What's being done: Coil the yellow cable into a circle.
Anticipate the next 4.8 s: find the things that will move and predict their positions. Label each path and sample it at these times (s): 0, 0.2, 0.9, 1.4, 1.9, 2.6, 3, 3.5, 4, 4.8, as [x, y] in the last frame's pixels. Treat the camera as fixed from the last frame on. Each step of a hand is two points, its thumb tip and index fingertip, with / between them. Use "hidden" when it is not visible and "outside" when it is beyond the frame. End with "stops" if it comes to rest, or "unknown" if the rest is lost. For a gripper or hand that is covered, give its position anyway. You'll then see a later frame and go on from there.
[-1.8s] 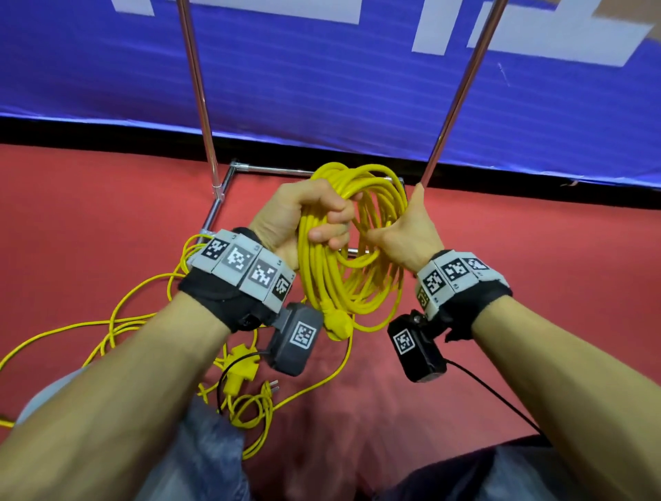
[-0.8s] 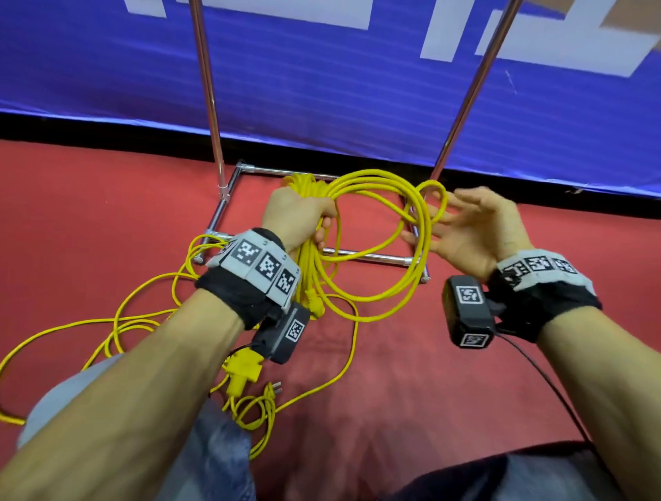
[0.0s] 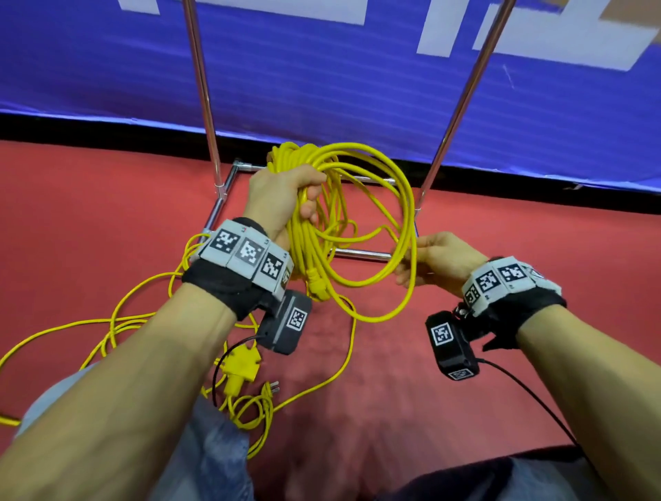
long yellow extension cable: [343, 222] [340, 215] [355, 219] [349, 220] [327, 222] [354, 225] [356, 231] [377, 239] [401, 212] [418, 211]
left hand: [324, 178]/[313, 187] [316, 178]/[304, 187] [335, 176]/[318, 182] [322, 171]/[313, 175] [308, 191]/[291, 204] [346, 206]/[317, 211] [337, 191]/[326, 202] [324, 243]/[319, 240] [355, 259]/[354, 250] [339, 258]/[318, 219]
right hand: [400, 255]/[395, 263] [402, 228]/[398, 236] [374, 258]/[373, 235] [364, 239]/[373, 248] [405, 192]/[410, 219] [365, 238]/[365, 229] [383, 233]/[373, 227] [408, 231]/[415, 231] [422, 182]/[426, 182] [452, 187]/[461, 193]

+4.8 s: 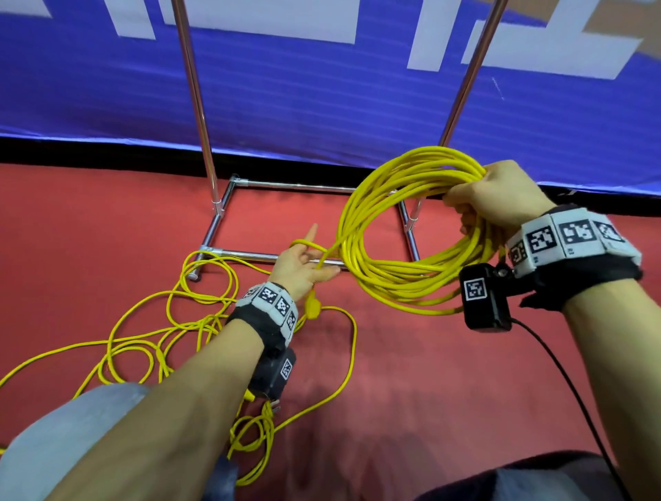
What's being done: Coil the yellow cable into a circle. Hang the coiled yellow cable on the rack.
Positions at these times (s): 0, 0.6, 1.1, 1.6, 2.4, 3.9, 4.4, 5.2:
long yellow extension cable: [413, 225] [409, 240] [399, 243] [399, 237] [404, 261] [390, 173] [399, 164] [365, 242]
left hand: [336, 273]/[315, 234] [341, 258]/[352, 236] [366, 256]/[376, 250] [366, 294]/[361, 274] [348, 307]/[343, 320] [347, 319]/[337, 287] [372, 314]/[369, 328] [339, 253]/[340, 243]
right hand: [446, 201]/[456, 207] [436, 216]/[441, 214] [430, 207]/[441, 213] [424, 179]/[437, 186] [444, 215]/[446, 216] [437, 106]/[433, 110] [454, 103]/[444, 99] [390, 247]/[392, 238]

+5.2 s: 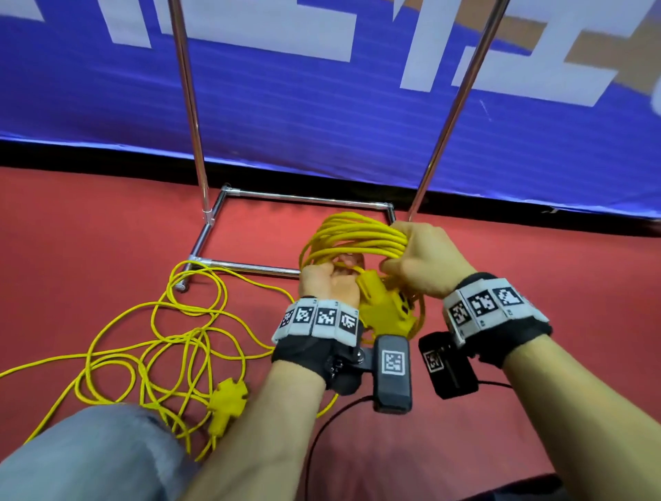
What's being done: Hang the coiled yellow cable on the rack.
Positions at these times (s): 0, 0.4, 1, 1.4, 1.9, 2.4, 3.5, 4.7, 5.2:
long yellow extension cable: [359, 258] [349, 253] [358, 270] [370, 274] [341, 264] [355, 270] [390, 232] [370, 198] [350, 215]
left hand: [333, 268]/[334, 259] [328, 242]/[336, 240] [384, 301]/[378, 267] [387, 271]/[365, 267] [344, 254]/[346, 260] [368, 255]/[346, 256] [356, 222]/[352, 223] [342, 201]/[330, 184] [324, 191]/[325, 189]
right hand: [384, 264]/[386, 255] [357, 269]/[361, 254] [356, 259]/[369, 249] [385, 258]/[387, 252] [349, 259]/[353, 246] [360, 246]/[368, 242] [390, 191]/[397, 185] [405, 200]/[410, 194] [366, 245]/[372, 206]

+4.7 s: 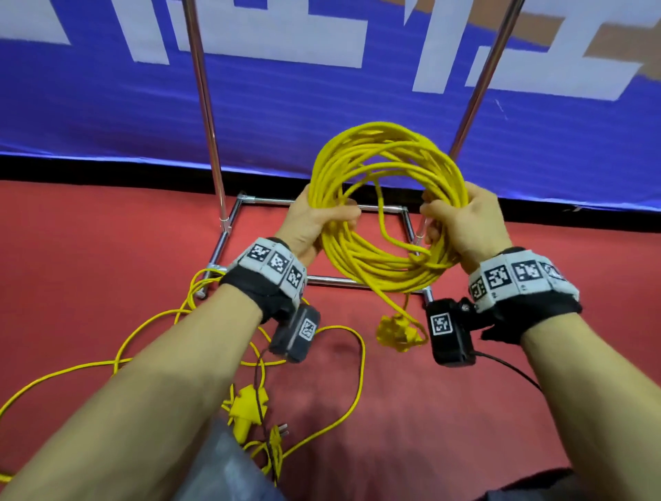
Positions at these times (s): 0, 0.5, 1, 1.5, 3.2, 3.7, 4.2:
long yellow extension cable: [387, 207] [369, 225] [389, 217] [383, 162] outside outside outside
left hand: [360, 211]/[348, 194] [341, 200]/[342, 199] [348, 227]/[341, 202] [339, 173]/[328, 162] outside outside outside
right hand: [423, 208]/[428, 202] [386, 255]/[390, 215] [429, 200]/[431, 207] [403, 150]/[413, 151] outside outside outside

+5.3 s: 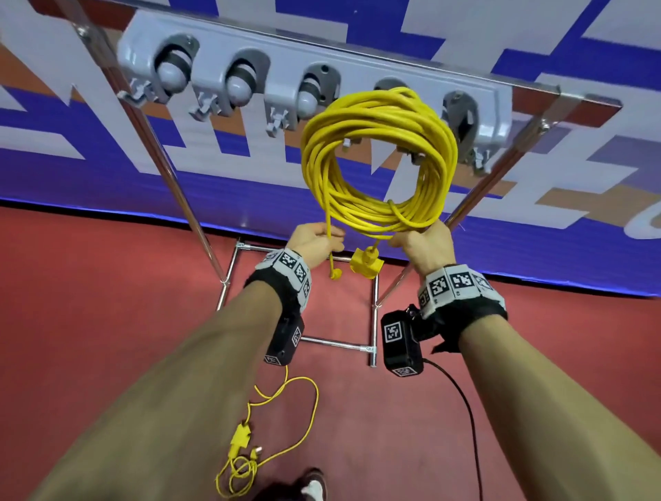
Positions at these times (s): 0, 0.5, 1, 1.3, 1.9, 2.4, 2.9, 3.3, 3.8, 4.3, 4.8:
left hand: [341, 248]/[344, 238] [331, 223]/[318, 237] [335, 226]/[334, 218] [356, 213]/[361, 202] [360, 210]/[341, 246] [383, 196]/[385, 191] [315, 259]/[307, 271] [372, 247]/[351, 230] [350, 208]/[344, 209] [351, 215]/[341, 218] [347, 233]/[339, 230]
right hand: [388, 241]/[395, 232] [363, 241]/[368, 240] [376, 203]/[354, 207] [362, 209]/[366, 214] [359, 219]/[359, 213] [372, 224]/[374, 220] [339, 293]/[342, 270] [364, 291]/[353, 283] [391, 227]/[391, 220] [380, 228]/[370, 231] [387, 227]/[373, 219]

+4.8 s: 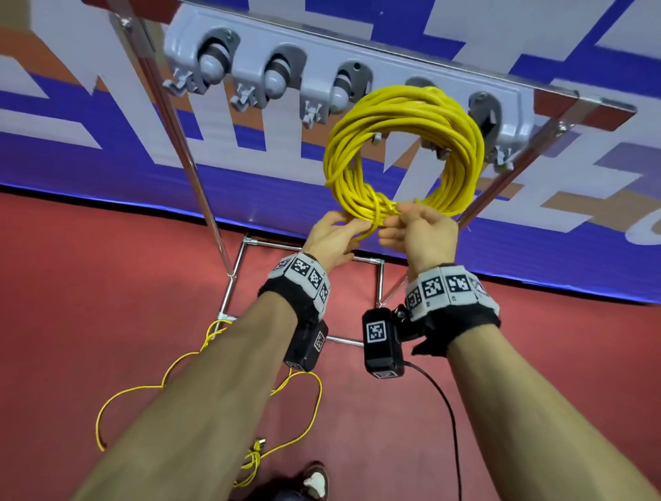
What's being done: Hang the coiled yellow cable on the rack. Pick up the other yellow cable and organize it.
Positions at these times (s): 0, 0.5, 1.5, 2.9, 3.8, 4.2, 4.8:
thinner yellow extension cable: [186, 372] [186, 372] [186, 372] [238, 455] [244, 466] [250, 473] [252, 471]
left hand: [370, 222]/[361, 220] [279, 273]/[283, 261] [193, 395]/[196, 391] [263, 406]/[261, 405] [266, 413]/[262, 418] [282, 418]/[282, 406] [273, 433]/[284, 417]
right hand: [409, 217]/[396, 209] [367, 301]/[357, 292] [250, 411]/[250, 408] [274, 386]/[277, 375] [265, 416]/[264, 400] [264, 432]/[263, 414] [285, 410]/[288, 425]

